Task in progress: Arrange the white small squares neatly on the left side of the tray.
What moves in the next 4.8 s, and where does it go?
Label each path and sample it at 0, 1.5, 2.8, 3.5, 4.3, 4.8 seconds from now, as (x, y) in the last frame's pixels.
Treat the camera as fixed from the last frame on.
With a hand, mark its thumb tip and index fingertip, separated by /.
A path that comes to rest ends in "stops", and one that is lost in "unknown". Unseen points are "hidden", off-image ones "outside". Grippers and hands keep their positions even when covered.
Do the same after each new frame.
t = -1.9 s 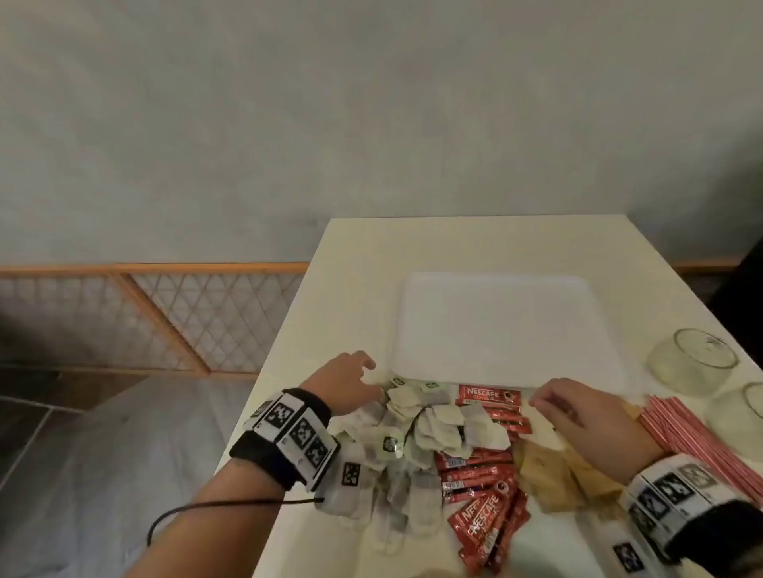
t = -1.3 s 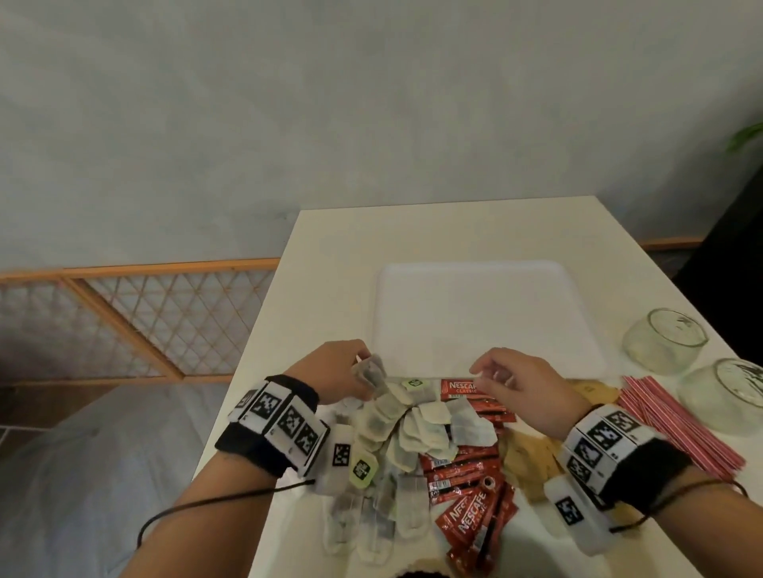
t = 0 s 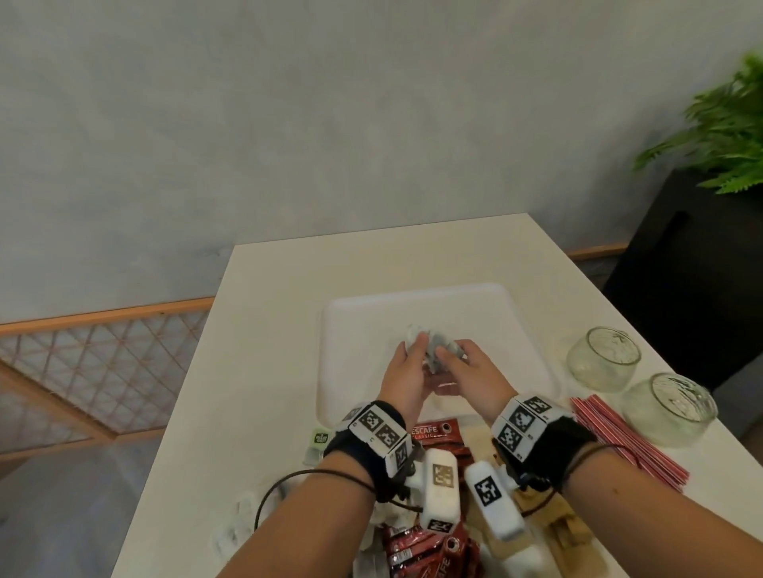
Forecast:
bunch of white tea bags: (433, 347) (408, 339) (316, 308) (356, 308) (324, 310) (320, 312)
white tea bag with green tag: hidden hidden hidden hidden (363, 317) (353, 301)
left hand: (425, 337)/(435, 341) (424, 331)/(419, 342) (315, 303)/(319, 302) (369, 304)/(369, 307) (327, 300)/(329, 303) (318, 303)/(322, 306)
right hand: (437, 346)/(435, 352) (433, 315)/(422, 332) (341, 288)/(343, 287) (373, 295)/(375, 304) (371, 308)/(371, 310) (360, 295)/(359, 294)

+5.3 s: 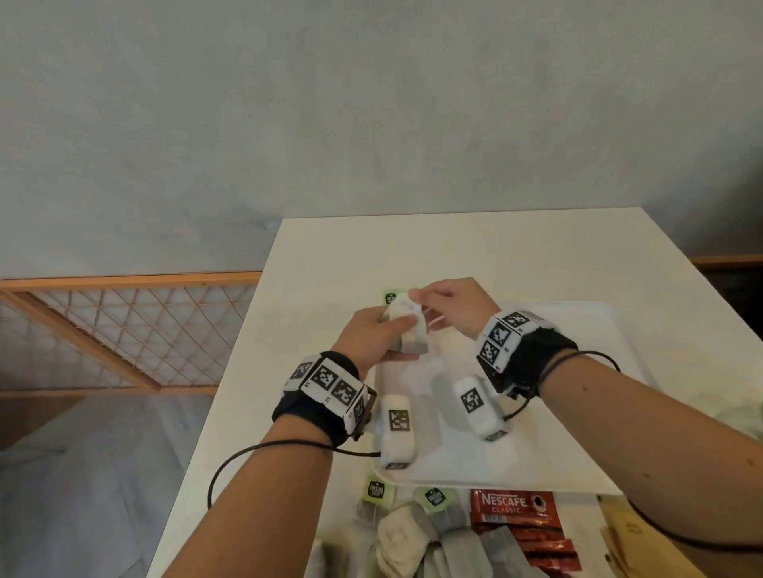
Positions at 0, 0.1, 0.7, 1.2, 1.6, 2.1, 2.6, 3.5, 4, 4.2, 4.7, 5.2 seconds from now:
bunch of white tea bags: (407, 324) (417, 333) (404, 324) (394, 316) (375, 314) (420, 316) hidden hidden hidden hidden hidden hidden
white tea bag with green tag: hidden (417, 309) (450, 311) (450, 341) (439, 307) (437, 304) stops
white tea bag with green tag: hidden hidden hidden hidden hidden hidden (459, 321) (413, 336) (392, 310) stops
white tea bag with green tag: hidden hidden hidden hidden hidden hidden hidden (355, 305) (358, 318) (385, 309) (450, 315) (430, 346)
left hand: (415, 320)/(415, 319) (429, 335)/(423, 322) (457, 319)/(464, 328) (391, 311)/(397, 309) (369, 305)/(374, 306) (420, 317)/(422, 308) (475, 330)/(479, 342) (352, 300)/(368, 299) (352, 302)/(358, 317) (382, 304)/(375, 300) (455, 318)/(448, 306) (415, 328)/(420, 328)
right hand: (413, 294)/(411, 301) (429, 296)/(426, 303) (475, 299)/(466, 316) (456, 328)/(456, 333) (444, 294)/(445, 294) (429, 302)/(428, 306) (480, 322)/(471, 335) (423, 320)/(422, 323) (398, 294)/(399, 292) (402, 286)/(403, 293) (452, 301)/(451, 308) (440, 329)/(438, 332)

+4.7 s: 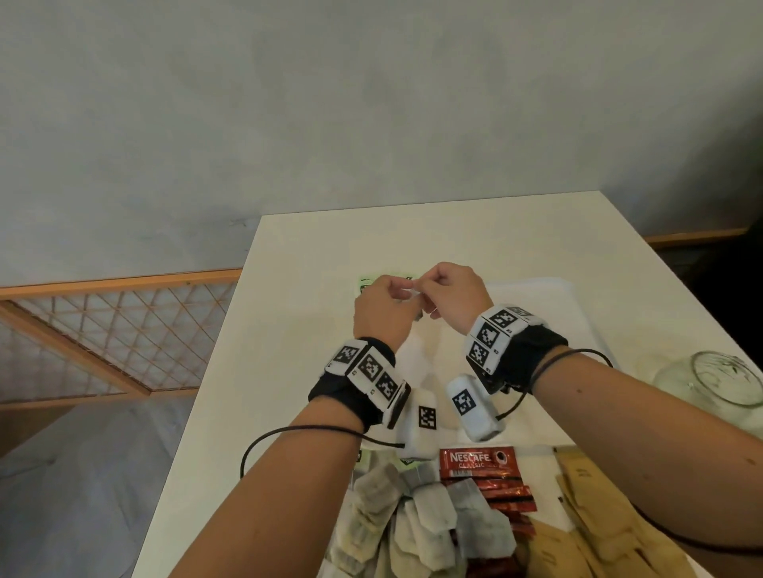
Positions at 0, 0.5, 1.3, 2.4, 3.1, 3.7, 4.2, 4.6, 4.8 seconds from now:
white tea bag with green tag: (415, 293) (402, 325) (387, 295) stops
bunch of white tea bags: hidden hidden hidden (438, 484) (476, 448) (492, 427) (493, 428) (474, 381) (450, 365)
white tea bag with green tag: hidden hidden hidden hidden hidden hidden hidden (496, 366) (475, 352)
left hand: (420, 296)/(414, 286) (386, 309)/(391, 309) (375, 317)/(373, 311) (453, 509)/(449, 476) (496, 455)/(480, 428) (498, 415)/(483, 413) (498, 435)/(494, 434) (497, 376)/(490, 373) (471, 361)/(467, 353)
right hand: (418, 281)/(418, 288) (410, 310)/(409, 312) (403, 306)/(405, 300) (497, 533)/(486, 497) (491, 431)/(477, 412) (500, 423)/(496, 399) (515, 403)/(509, 397) (523, 353)/(497, 348) (491, 348)/(482, 337)

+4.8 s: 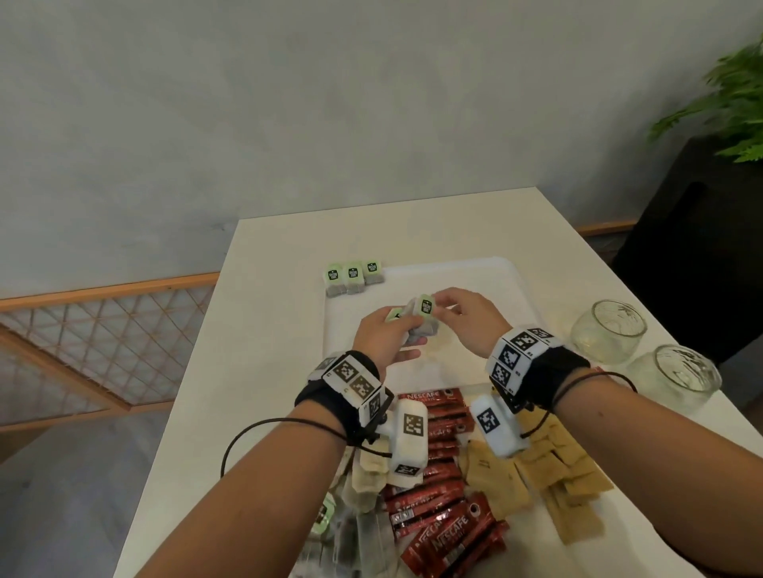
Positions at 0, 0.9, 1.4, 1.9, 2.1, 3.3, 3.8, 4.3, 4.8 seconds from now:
bunch of white tea bags: (403, 322) (342, 297) (358, 300) (339, 303) (337, 311) (333, 307) (347, 308) hidden hidden
white tea bag with green tag: (424, 312) (374, 276) stops
white tea bag with green tag: hidden hidden hidden (388, 301) (389, 311) (335, 287) stops
white tea bag with green tag: hidden hidden hidden hidden hidden hidden (383, 308) (382, 308) (354, 287)
left hand: (419, 316)/(417, 312) (340, 288)/(343, 291) (366, 286)/(365, 286) (364, 301)/(352, 298) (347, 297)/(344, 301) (345, 299)/(351, 290) (354, 311)/(362, 309) (329, 308)/(334, 312) (318, 293)/(318, 298)
right hand: (436, 307)/(430, 301) (385, 262)/(386, 268) (370, 286)/(373, 286) (391, 308)/(386, 298) (390, 300)/(389, 301) (334, 287)/(334, 282) (387, 299)/(385, 294) (386, 300)/(381, 294) (359, 279)/(358, 272)

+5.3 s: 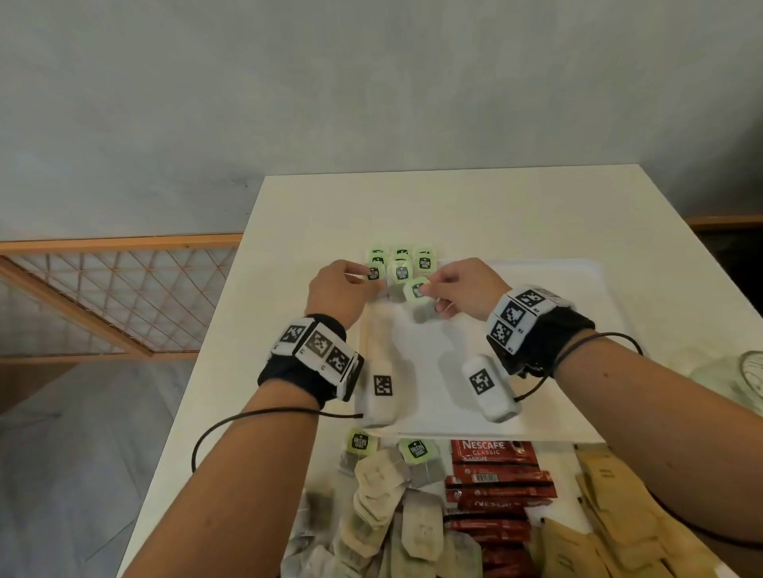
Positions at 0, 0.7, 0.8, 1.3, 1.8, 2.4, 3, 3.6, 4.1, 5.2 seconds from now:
white tea bag with green tag: (418, 298) (423, 279) stops
bunch of white tea bags: hidden hidden hidden hidden hidden (529, 528) (546, 519) (558, 456) (530, 445) (472, 373)
left hand: (383, 277)/(368, 272) (400, 300)/(382, 275) (398, 299)/(385, 277) (403, 381)/(382, 374) (404, 485)/(372, 499) (450, 535)/(484, 502) (477, 526)/(474, 516) (552, 436)/(572, 432) (529, 418)/(526, 418) (483, 366)/(486, 364)
right hand: (419, 289)/(425, 292) (434, 275)/(435, 267) (433, 277)/(436, 268) (455, 377)/(453, 366) (462, 491)/(450, 452) (523, 530)/(515, 526) (549, 527)/(536, 499) (559, 458)/(534, 440) (557, 434)/(550, 452) (514, 358)/(510, 363)

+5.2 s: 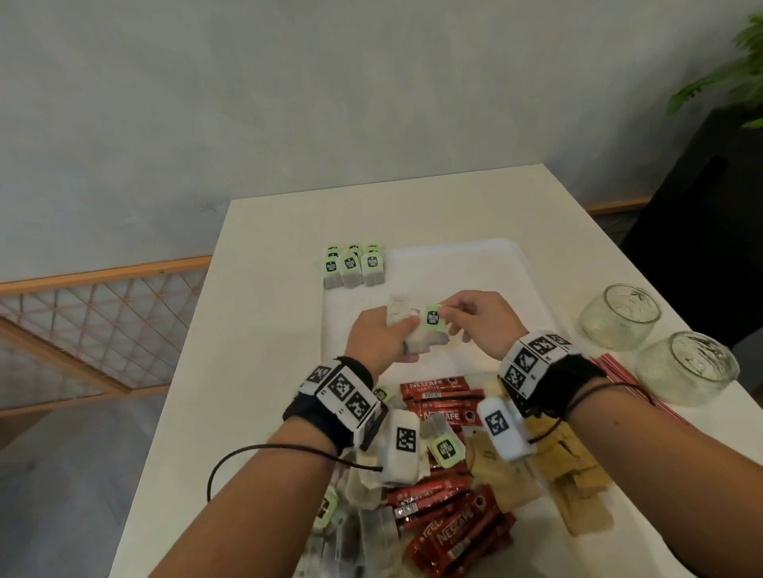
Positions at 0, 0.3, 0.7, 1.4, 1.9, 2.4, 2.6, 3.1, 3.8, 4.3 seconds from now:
bunch of white tea bags: (409, 325) (341, 315) (310, 297) (341, 285) (366, 299) (344, 294) (329, 299) (322, 296) hidden hidden
white tea bag with green tag: (434, 323) (399, 315) (339, 285) (335, 282) stops
white tea bag with green tag: hidden hidden hidden hidden hidden (372, 304) (368, 302) (353, 277) stops
left hand: (416, 318)/(420, 318) (347, 300)/(350, 307) (310, 292)/(313, 293) (345, 286)/(350, 283) (385, 299)/(386, 310) (366, 300)/(364, 305) (343, 302)/(348, 302) (333, 297)/(340, 295) (373, 308)/(383, 310) (395, 306)/(394, 324)
right hand: (442, 311)/(439, 316) (403, 301)/(404, 301) (343, 272)/(344, 271) (356, 273)/(359, 276) (383, 291)/(384, 301) (374, 288)/(375, 291) (368, 287)/(371, 288) (357, 262)/(355, 262) (382, 282)/(381, 285) (393, 291)/(402, 303)

